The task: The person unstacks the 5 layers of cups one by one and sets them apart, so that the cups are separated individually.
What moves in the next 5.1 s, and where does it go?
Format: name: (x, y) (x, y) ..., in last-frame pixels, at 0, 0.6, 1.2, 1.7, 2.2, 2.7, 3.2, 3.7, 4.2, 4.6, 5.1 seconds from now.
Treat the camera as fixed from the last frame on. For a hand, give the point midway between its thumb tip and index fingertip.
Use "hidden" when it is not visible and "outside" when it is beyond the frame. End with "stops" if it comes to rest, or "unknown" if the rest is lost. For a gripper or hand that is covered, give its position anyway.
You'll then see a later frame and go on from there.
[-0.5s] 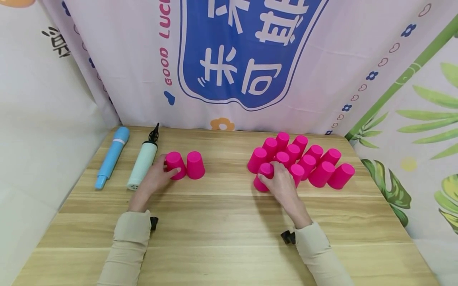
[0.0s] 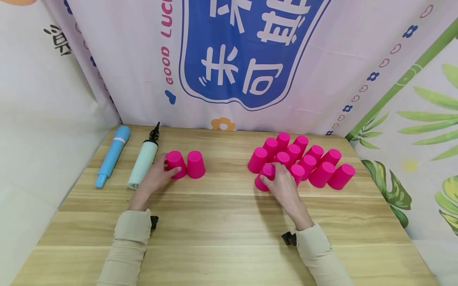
pink plastic cup: (176, 164) (176, 164) (176, 164) (176, 164) (176, 164) (176, 164) (176, 164) (176, 164) (182, 163) (205, 164) (235, 159)
pink plastic cup: (196, 164) (196, 164) (196, 164) (194, 164) (218, 164) (234, 169) (245, 172) (248, 173) (249, 173) stops
left hand: (169, 161) (169, 161) (169, 161) (169, 161) (169, 161) (169, 161) (170, 161) (170, 161) (176, 159) (201, 160) (231, 155)
right hand: (260, 172) (218, 165) (186, 161) (186, 158) (209, 156) (226, 162) (237, 166) (240, 166) (243, 166) stops

